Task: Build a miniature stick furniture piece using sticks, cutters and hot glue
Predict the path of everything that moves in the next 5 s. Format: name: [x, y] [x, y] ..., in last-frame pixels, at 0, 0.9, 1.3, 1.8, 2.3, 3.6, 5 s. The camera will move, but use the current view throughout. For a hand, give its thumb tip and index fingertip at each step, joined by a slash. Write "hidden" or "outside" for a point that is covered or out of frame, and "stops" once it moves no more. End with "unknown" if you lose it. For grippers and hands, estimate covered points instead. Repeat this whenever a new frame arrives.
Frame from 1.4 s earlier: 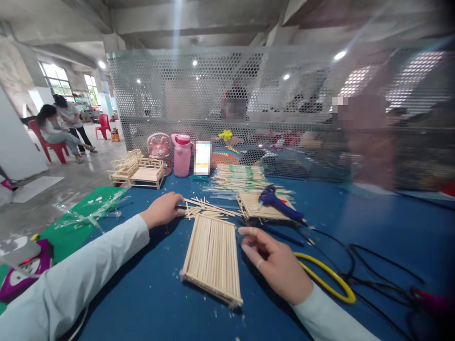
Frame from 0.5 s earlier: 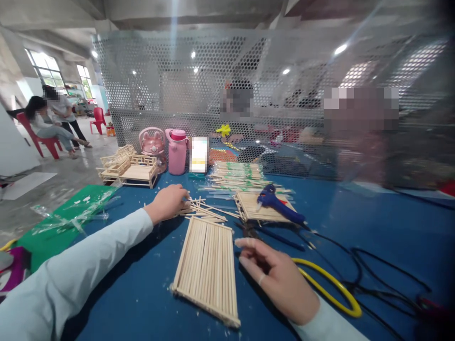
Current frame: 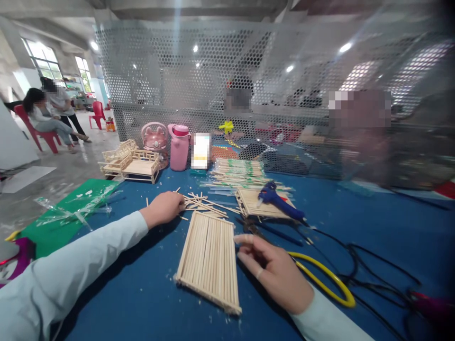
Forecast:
bunch of short wooden sticks: hidden hidden [170, 192] [197, 191] [181, 189] hidden [211, 259]
left hand: [183, 205]/[181, 210] [173, 210]/[173, 207] [174, 190]/[169, 197] [204, 173]/[201, 194] [180, 179]/[184, 189] unknown
right hand: [239, 251]/[230, 241] [241, 247]/[234, 237] [242, 243]/[236, 233] [203, 206]/[201, 186] [189, 183]/[190, 178] [236, 252]/[234, 234] [194, 283]/[203, 220]

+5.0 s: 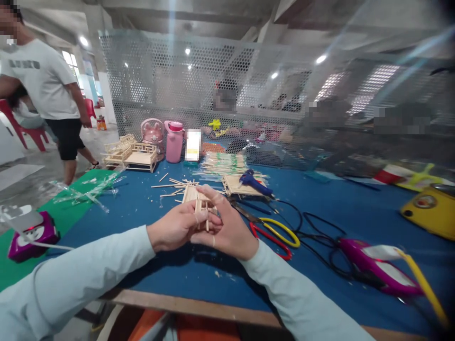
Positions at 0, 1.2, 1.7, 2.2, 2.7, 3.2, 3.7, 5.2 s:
bunch of short wooden sticks: [203, 212] [177, 181] [172, 186] [192, 212] [194, 226] [152, 165] [205, 209] [203, 219]
left hand: [216, 212]/[218, 220] [187, 177]/[186, 182] [183, 186]/[184, 188] [203, 211]/[200, 219] [214, 224]/[203, 238] [161, 170]/[158, 161] [204, 186]/[216, 213] [208, 203]/[214, 209]
right hand: [191, 233]/[198, 187] [204, 236]/[218, 250] [234, 198]/[227, 186] [202, 258]/[206, 189] [212, 213]/[212, 191] [265, 186]/[262, 178] [212, 220]/[218, 192] [198, 240]/[210, 184]

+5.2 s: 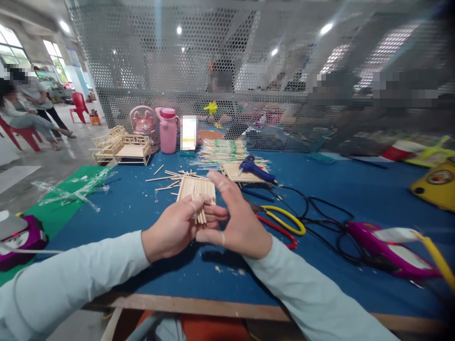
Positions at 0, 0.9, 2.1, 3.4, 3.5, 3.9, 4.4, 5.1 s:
bunch of short wooden sticks: [200, 213] [203, 218] [202, 214] [194, 215] [196, 216] [197, 215] [209, 207] [206, 213]
left hand: [204, 196]/[211, 201] [221, 207]/[227, 211] [213, 218]/[211, 222] [207, 218]/[210, 213] [209, 219]/[212, 216] [207, 219]/[212, 222] [204, 212]/[201, 220] [202, 205]/[205, 220]
right hand: [195, 235]/[205, 175] [193, 237]/[195, 198] [189, 239]/[195, 195] [195, 230]/[192, 197] [193, 232]/[191, 198] [196, 227]/[192, 203] [203, 218]/[207, 189] [201, 223]/[201, 195]

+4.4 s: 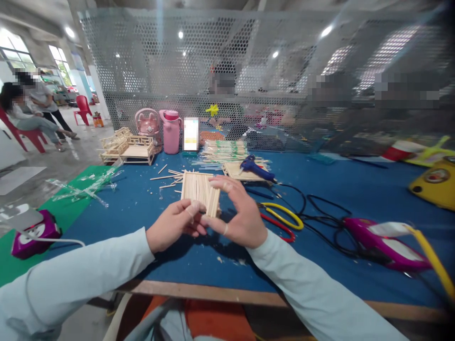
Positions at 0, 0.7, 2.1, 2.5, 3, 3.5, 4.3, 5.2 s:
bunch of short wooden sticks: [213, 202] [209, 207] [201, 207] [200, 206] [204, 216] [202, 205] [198, 204] [192, 194]
blue-handled cutters: hidden hidden hidden [244, 188] [278, 194] [238, 219] [232, 213] [219, 205]
left hand: [208, 206]/[205, 215] [206, 200]/[208, 215] [212, 211]/[214, 215] [214, 214]/[218, 221] [216, 220]/[221, 227] [212, 211]/[211, 218] [207, 201]/[201, 214] [202, 194]/[196, 208]

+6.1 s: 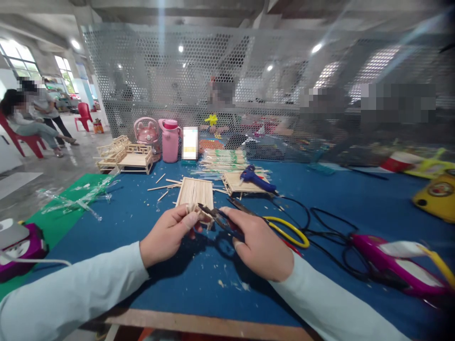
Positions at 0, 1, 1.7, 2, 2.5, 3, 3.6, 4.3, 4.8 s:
bunch of short wooden sticks: [194, 211] [197, 211] [159, 205] [151, 212] stops
short wooden stick: hidden hidden [207, 206] [202, 212] [197, 209] [174, 208] [155, 207] [197, 221] [204, 235]
blue-handled cutters: [219, 219] [221, 216] [228, 210] [226, 216] [215, 217] [246, 201] [242, 208] [247, 201] [216, 232]
left hand: [204, 211]/[204, 224] [204, 211]/[202, 226] [157, 207]/[155, 203] [207, 217]/[206, 221] [205, 213]/[190, 238] [172, 192]/[168, 206] [155, 207]/[157, 211] [203, 215]/[209, 220] [216, 230]/[222, 231]
right hand: [237, 238]/[214, 213] [235, 237]/[212, 210] [237, 229]/[220, 206] [236, 235]/[215, 207] [231, 235]/[215, 206] [252, 219]/[235, 194] [258, 224]/[243, 201] [229, 213]/[230, 201] [202, 247]/[198, 217]

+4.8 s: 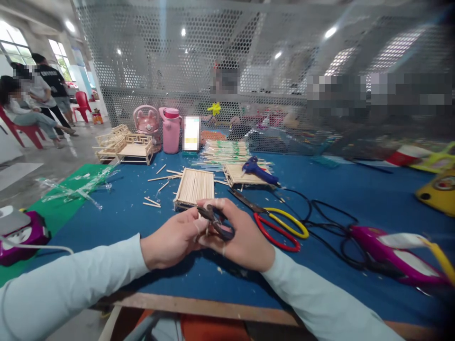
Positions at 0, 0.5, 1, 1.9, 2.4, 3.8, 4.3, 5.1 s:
short wooden stick: [205, 224] [208, 226] [211, 224] [201, 212] [201, 209] [193, 195] [153, 194] [193, 192]
blue-handled cutters: [217, 222] [219, 220] [223, 220] [237, 201] [222, 211] [238, 190] [237, 194] [241, 192]
left hand: [218, 219]/[223, 220] [228, 232]/[221, 235] [214, 215]/[218, 225] [213, 213]/[210, 213] [205, 214]/[204, 223] [194, 193]/[195, 206] [151, 200]/[150, 200] [207, 196]/[189, 202]
right hand: [202, 236]/[200, 207] [201, 238]/[203, 205] [210, 234]/[206, 207] [226, 217]/[218, 197] [248, 227]/[219, 202] [250, 205]/[237, 178] [250, 208]/[234, 183] [225, 199]/[225, 193]

